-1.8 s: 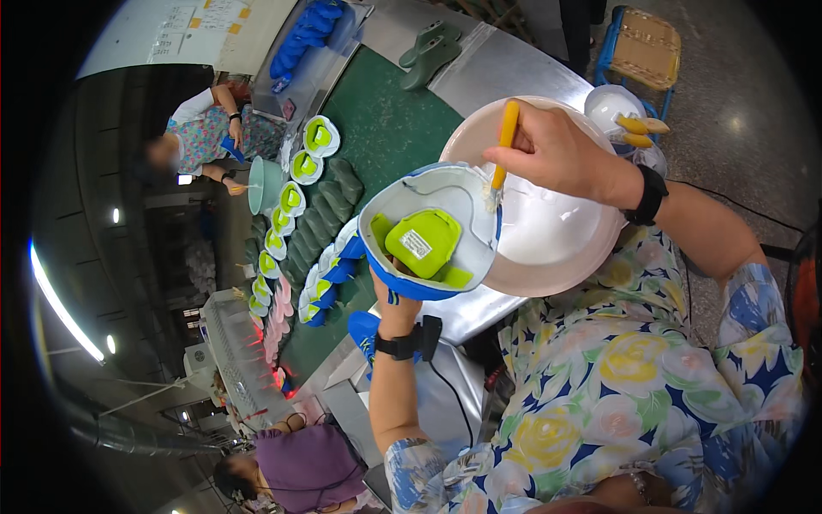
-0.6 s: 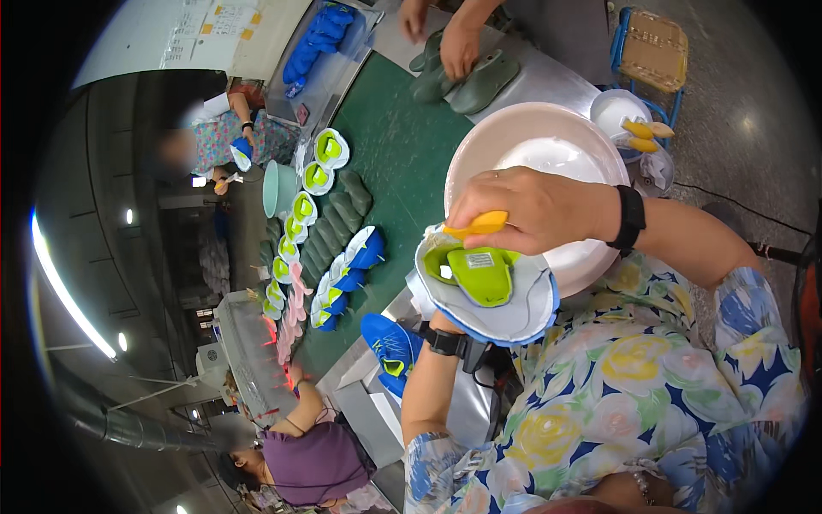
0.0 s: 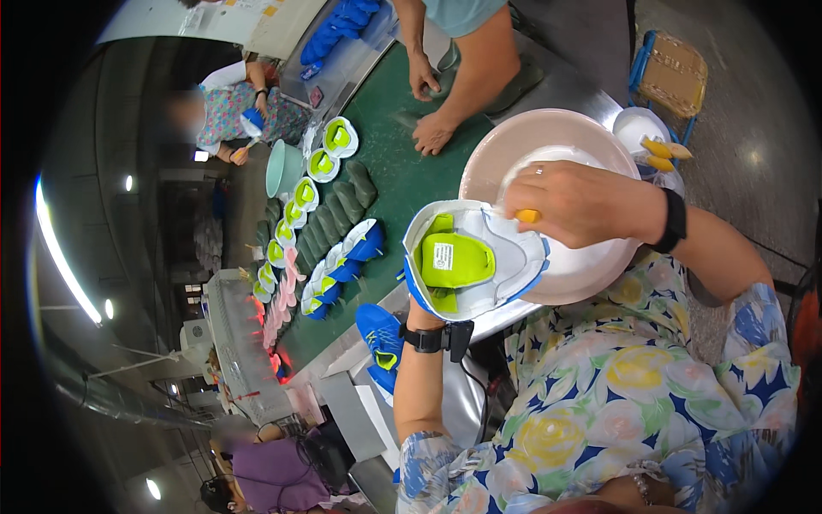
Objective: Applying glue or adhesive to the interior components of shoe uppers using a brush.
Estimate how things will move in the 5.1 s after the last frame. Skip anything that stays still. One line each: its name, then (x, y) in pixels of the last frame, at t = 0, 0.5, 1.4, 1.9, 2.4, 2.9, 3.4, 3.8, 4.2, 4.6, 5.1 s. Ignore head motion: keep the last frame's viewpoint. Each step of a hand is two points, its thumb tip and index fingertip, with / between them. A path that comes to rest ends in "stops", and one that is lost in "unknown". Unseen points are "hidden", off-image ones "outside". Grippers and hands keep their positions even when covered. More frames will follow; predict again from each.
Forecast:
yellow-handled glue brush: (521, 216) (522, 174) (585, 171) (567, 188) (571, 188) (562, 188) (514, 210) (544, 158) (534, 123) (536, 158) (539, 131)
blue shoe upper with lime tongue: (473, 260) (432, 231) (364, 222) stops
blue shoe upper with lime tongue: hidden hidden hidden (441, 468) (451, 481) (463, 415) (456, 401) (445, 284) (462, 216) (458, 198) (476, 222)
left hand: (428, 257)/(429, 241) (408, 251)/(404, 240) (385, 348)/(355, 340) (467, 461)/(458, 457) (471, 457)/(460, 454) (441, 423)/(453, 399) (439, 412)/(437, 394) (399, 288)/(410, 269) (426, 220)/(426, 193) (441, 219)/(408, 197) (436, 213)/(444, 195)
right hand: (522, 229)/(518, 212) (519, 184)/(529, 167) (583, 148)/(578, 149) (564, 163)/(560, 159) (566, 169)/(566, 162) (556, 184)/(560, 172) (514, 220)/(519, 205) (544, 169)/(541, 152) (525, 138)/(532, 113) (528, 144)/(544, 140) (542, 132)/(540, 114)

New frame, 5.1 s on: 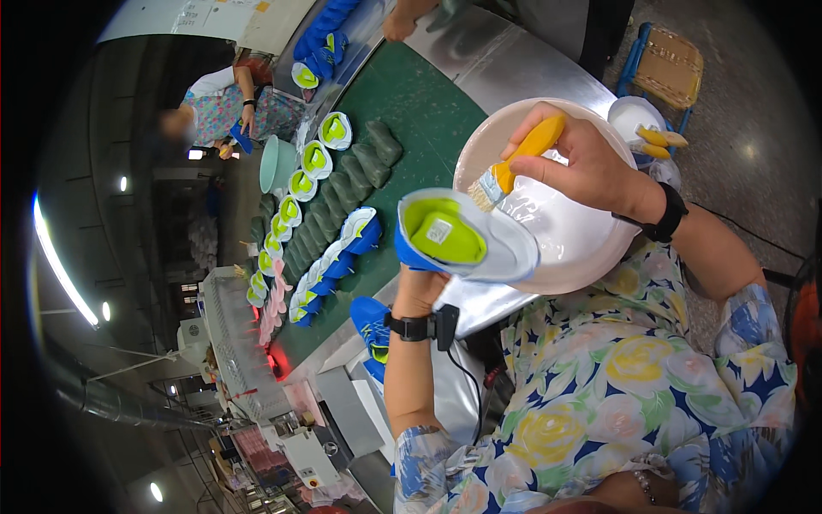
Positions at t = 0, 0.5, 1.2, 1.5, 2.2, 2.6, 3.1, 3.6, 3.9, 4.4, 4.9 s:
yellow-handled glue brush: (516, 162) (514, 185) (524, 153) (601, 161) (610, 165) (605, 174) (598, 184) (591, 195) (570, 197) (571, 197) (578, 179)
blue shoe upper with lime tongue: (462, 236) (486, 260) (453, 228) (407, 210) (359, 234) stops
blue shoe upper with lime tongue: hidden hidden hidden hidden hidden hidden hidden hidden (461, 474) (434, 406) (466, 393)
left hand: (426, 229)/(433, 211) (435, 245)/(467, 223) (425, 244)/(416, 226) (407, 227)/(399, 220) (290, 229)/(242, 223) unknown
right hand: (518, 164)/(518, 144) (509, 203)/(513, 184) (521, 159)/(528, 143) (602, 154)/(604, 141) (612, 156)/(613, 141) (634, 157)/(635, 141) (609, 206)/(613, 190) (591, 187)/(591, 172) (569, 186)/(570, 172) (568, 189)/(569, 175) (574, 168)/(575, 159)

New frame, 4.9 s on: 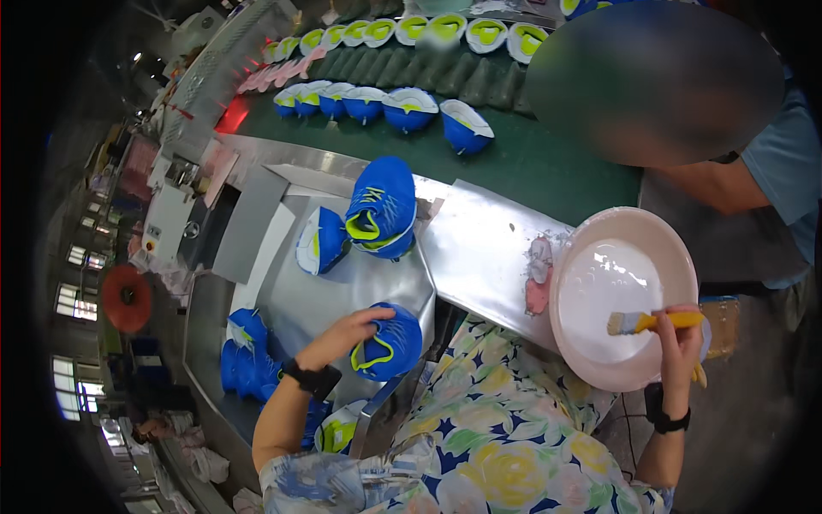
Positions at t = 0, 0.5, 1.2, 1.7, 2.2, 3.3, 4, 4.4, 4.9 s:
yellow-handled glue brush: (654, 321) (573, 292) (683, 277) (657, 290) (671, 299) (684, 294) (671, 274) (672, 316) (666, 321)
blue shoe upper with lime tongue: (387, 342) (365, 278) (570, 240) (607, 248) (599, 230) (574, 264) (551, 230) (489, 144) (482, 136)
blue shoe upper with lime tongue: (381, 200) (381, 200) (381, 200) (381, 200) (381, 200) (381, 200) (381, 200) (381, 200) (405, 212)
left hand: (375, 335)/(388, 316) (320, 252)/(354, 246) (544, 199)/(562, 199) (575, 239)/(579, 204) (584, 215)/(595, 189) (556, 219)/(574, 214) (519, 198)/(529, 188) (477, 152)/(475, 142) (394, 222)/(421, 202)
right hand: (661, 315)/(666, 311) (572, 302)/(579, 291) (679, 278)/(692, 277) (664, 281)/(662, 283) (674, 297)/(678, 290) (670, 307)/(680, 295) (671, 277)/(681, 267) (676, 318)/(681, 311) (676, 318)/(678, 313)

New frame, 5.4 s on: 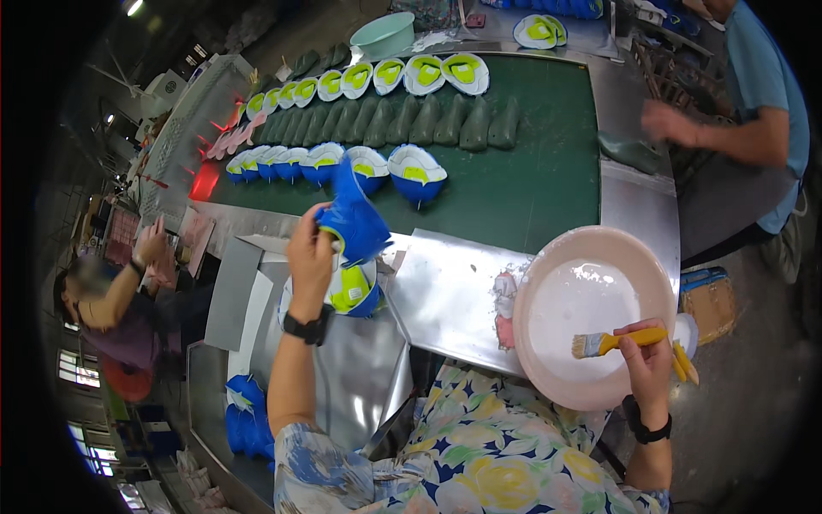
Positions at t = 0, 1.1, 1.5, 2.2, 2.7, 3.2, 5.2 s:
yellow-handled glue brush: (618, 341) (600, 342) (606, 330) (556, 325) (642, 288) (629, 295) (638, 296)
blue shoe upper with lime tongue: (353, 216) (442, 180) stops
blue shoe upper with lime tongue: (288, 303) (282, 319) (322, 371) (361, 350) (547, 308) (560, 258) (534, 267)
left hand: (332, 226)/(338, 211) (289, 332)/(293, 327) (337, 406)/(340, 401) (328, 329)/(334, 306) (518, 270)/(530, 239) (530, 237)/(529, 204) (493, 228)/(508, 211)
right hand: (623, 340)/(626, 332) (609, 336)/(612, 328) (616, 326)/(617, 318) (553, 336)/(561, 326) (635, 296)/(644, 286) (637, 290)/(636, 287) (635, 298)/(648, 288)

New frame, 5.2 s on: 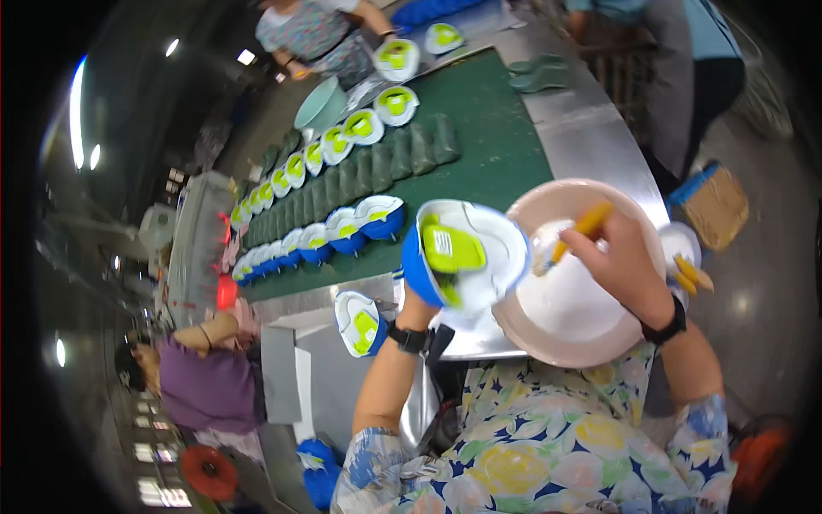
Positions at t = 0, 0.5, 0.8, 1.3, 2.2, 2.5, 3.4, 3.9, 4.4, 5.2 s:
yellow-handled glue brush: (572, 238) (621, 270) (607, 261) (598, 274) (547, 285) (551, 288) (626, 216) (604, 248) (612, 253) (614, 255)
blue shoe upper with lime tongue: (465, 256) (426, 201) (403, 207) stops
blue shoe upper with lime tongue: hidden hidden hidden hidden (309, 405) (366, 349) (516, 238) (542, 227) (541, 300) (517, 271)
blue shoe upper with lime tongue: hidden hidden hidden (316, 431) (354, 377) stops
left hand: (420, 239)/(434, 218) (418, 232)/(402, 222) (330, 357)/(299, 350) (325, 428)/(325, 423) (301, 413)/(290, 405) (331, 364)/(335, 345) (485, 229)/(487, 207) (504, 238)/(498, 210) (516, 251)/(543, 244) (474, 240)/(495, 223)
right hand: (567, 242)/(581, 225) (629, 255)/(632, 248) (617, 242)/(616, 241) (602, 256)/(602, 251) (542, 286)/(547, 273) (558, 299)/(557, 289) (616, 214)/(632, 213) (606, 238)/(609, 236) (605, 266)/(614, 246) (607, 264)/(607, 249)

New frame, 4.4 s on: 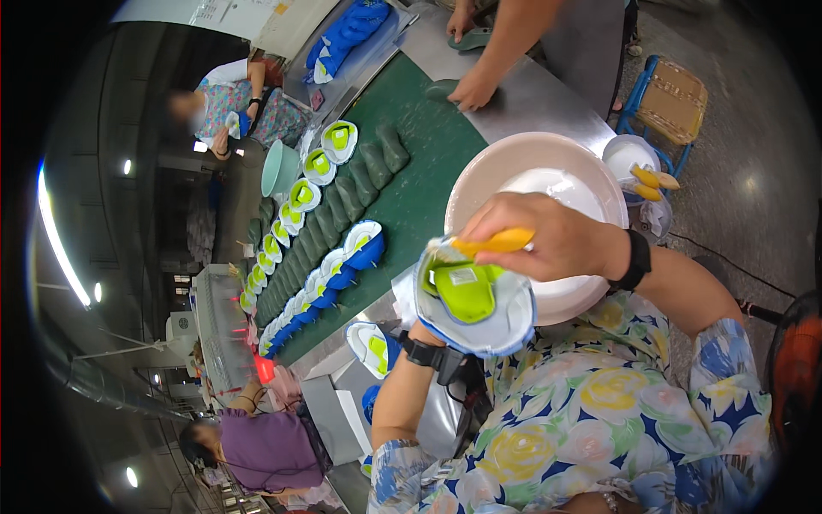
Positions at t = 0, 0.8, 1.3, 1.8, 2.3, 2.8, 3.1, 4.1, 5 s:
yellow-handled glue brush: (488, 243) (511, 235) (525, 206) (572, 210) (553, 232) (590, 226) (591, 214) (539, 181) (539, 198)
blue shoe upper with lime tongue: (474, 296) (445, 278) (401, 236) (388, 217) (375, 226) stops
blue shoe upper with lime tongue: (374, 348) (374, 348) (374, 348) (374, 348) (388, 312) (410, 197) (410, 195) (410, 195) hidden
blue shoe upper with lime tongue: (371, 403) (371, 403) (371, 403) (371, 403) (371, 403) (371, 403) (371, 403) (417, 297) (459, 209)
left hand: (441, 259)/(467, 240) (402, 264)/(420, 239) (402, 257)/(389, 246) (395, 246)/(374, 242) (428, 335)/(415, 326) (437, 201)/(408, 178) (370, 325)/(344, 311) (384, 293)/(391, 267) (443, 230)/(405, 212)
right hand: (488, 257)/(486, 236) (509, 246)/(500, 233) (527, 203)/(534, 192) (573, 203)/(572, 193) (555, 228)/(554, 215) (594, 222)/(592, 211) (596, 201)/(592, 193) (541, 191)/(538, 179) (534, 185)/(543, 182)

